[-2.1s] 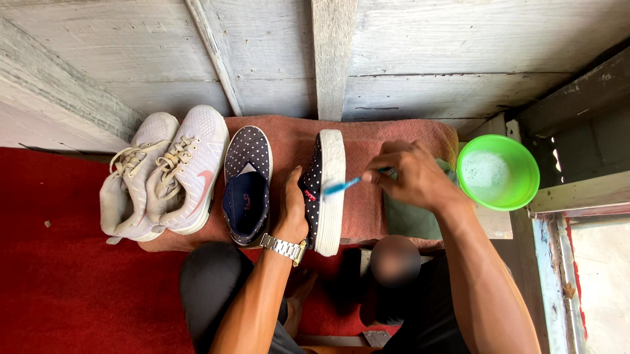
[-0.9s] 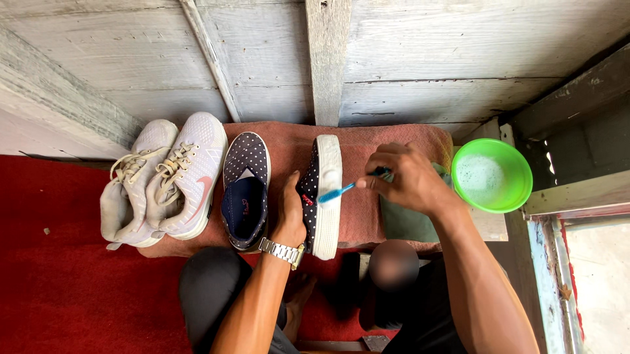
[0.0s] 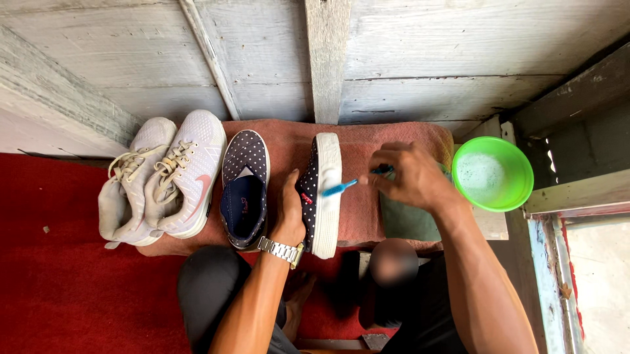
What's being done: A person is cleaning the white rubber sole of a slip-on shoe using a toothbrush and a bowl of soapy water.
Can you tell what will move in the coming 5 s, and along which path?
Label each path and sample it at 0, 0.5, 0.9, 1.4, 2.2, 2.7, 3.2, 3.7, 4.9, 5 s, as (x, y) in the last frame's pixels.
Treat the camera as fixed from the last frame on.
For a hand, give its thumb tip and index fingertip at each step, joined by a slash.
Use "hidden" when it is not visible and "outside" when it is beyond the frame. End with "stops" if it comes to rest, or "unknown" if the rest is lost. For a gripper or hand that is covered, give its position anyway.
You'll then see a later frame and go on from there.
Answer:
blue toothbrush: (353, 183) (346, 190) (354, 168) (359, 153) (362, 164) (355, 184) (354, 179) (361, 161) (358, 159) (356, 178)
right hand: (364, 178)/(368, 176) (353, 187)/(359, 182) (364, 166)/(369, 165) (374, 155)/(380, 154) (380, 166)/(376, 172) (370, 182)/(364, 184) (372, 175)/(363, 176) (377, 163)/(377, 163) (380, 163)/(375, 163) (375, 178)/(367, 177)

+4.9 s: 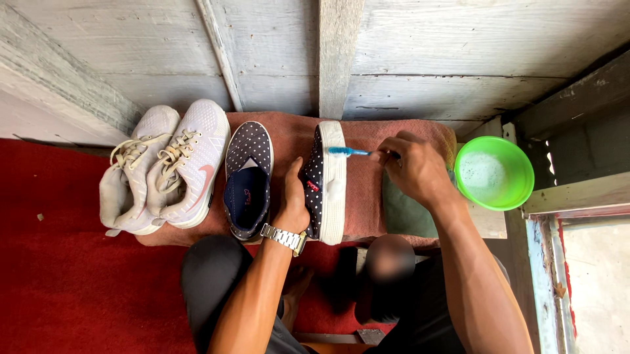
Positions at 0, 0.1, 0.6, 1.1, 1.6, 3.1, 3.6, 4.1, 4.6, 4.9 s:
blue toothbrush: (362, 153) (360, 172) (358, 169) (361, 161) (361, 154) (367, 147) (363, 154) (359, 172) (366, 159) (358, 168)
right hand: (384, 158)/(379, 158) (379, 173)/(371, 171) (377, 169)/(373, 168) (377, 162)/(377, 162) (377, 159)/(379, 159) (384, 152)/(384, 153) (383, 159)/(379, 158) (378, 170)/(370, 170) (383, 161)/(380, 160) (381, 169)/(374, 168)

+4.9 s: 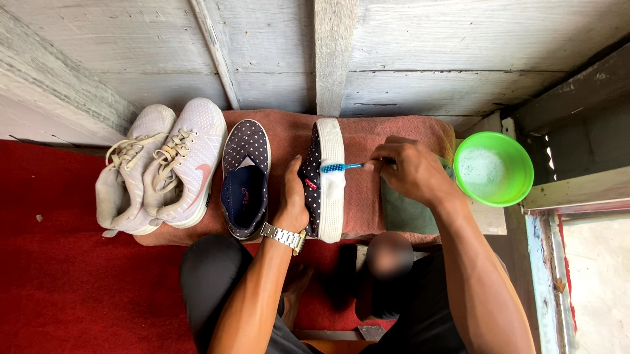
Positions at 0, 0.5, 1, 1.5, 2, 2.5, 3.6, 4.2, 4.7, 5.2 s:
blue toothbrush: (356, 166) (359, 178) (359, 175) (362, 167) (361, 149) (359, 156) (359, 144) (358, 143) (361, 153) (361, 154)
right hand: (379, 166)/(372, 165) (381, 177)/(372, 178) (382, 176)/(372, 175) (375, 166)/(375, 166) (377, 152)/(377, 156) (377, 157)/(375, 158) (373, 140)/(375, 146) (371, 140)/(373, 147) (377, 154)/(375, 154) (376, 154)/(377, 156)

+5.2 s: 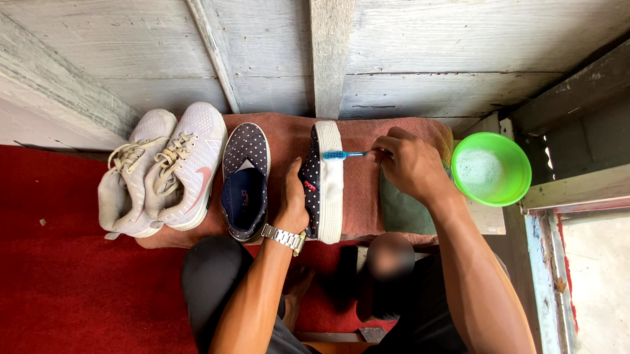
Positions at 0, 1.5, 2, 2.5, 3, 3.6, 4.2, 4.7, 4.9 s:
blue toothbrush: (358, 154) (359, 153) (356, 162) (357, 175) (358, 165) (359, 164) (358, 171) (360, 161) (358, 177)
right hand: (373, 155)/(374, 156) (380, 156)/(374, 159) (378, 161)/(370, 164) (374, 171)/(367, 174) (380, 165)/(372, 164) (383, 166)/(373, 170) (385, 174)/(372, 176) (386, 165)/(377, 166) (379, 176)/(367, 176)

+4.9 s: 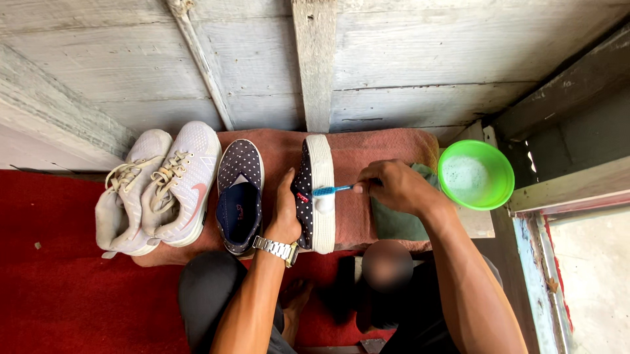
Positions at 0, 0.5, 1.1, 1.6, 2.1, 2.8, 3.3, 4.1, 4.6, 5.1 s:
blue toothbrush: (348, 188) (351, 171) (347, 195) (346, 186) (349, 168) (348, 183) (352, 171) (352, 171) (353, 191) (355, 190)
right hand: (368, 185)/(356, 186) (372, 176)/(365, 177) (367, 190)/(354, 193) (367, 184)/(355, 186) (374, 171)/(361, 170) (370, 185)/(359, 183) (371, 173)/(370, 178) (376, 172)/(369, 179) (371, 190)/(365, 195) (376, 189)/(367, 196)

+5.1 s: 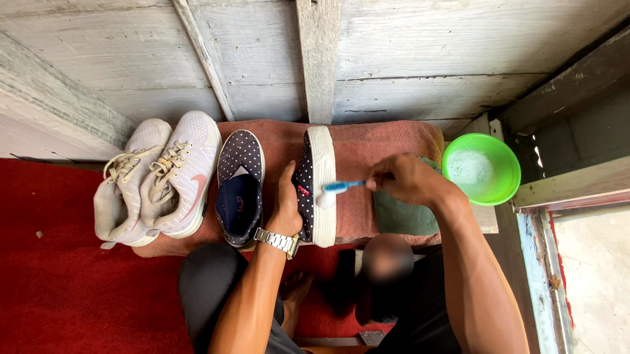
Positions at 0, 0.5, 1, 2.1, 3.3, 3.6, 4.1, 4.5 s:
navy polka-dot slip-on shoe: (316, 186) (317, 187) (317, 187) (316, 187) (327, 192) (329, 194) (325, 192) (322, 193)
blue toothbrush: (357, 183) (359, 158) (352, 170) (348, 155) (363, 127) (367, 137) (362, 142) (359, 140)
left hand: (300, 154)/(307, 160) (299, 156)/(306, 161) (299, 155)/(306, 160) (303, 155)/(304, 154) (308, 157)/(318, 155) (311, 157)/(323, 155) (307, 155)/(308, 153) (303, 158)/(313, 158)
right hand: (379, 182)/(370, 189) (381, 159)/(378, 169) (376, 171)/(366, 174) (361, 152)/(359, 155) (380, 128)/(379, 135) (381, 138)/(383, 146) (375, 144)/(375, 147) (373, 142)/(373, 148)

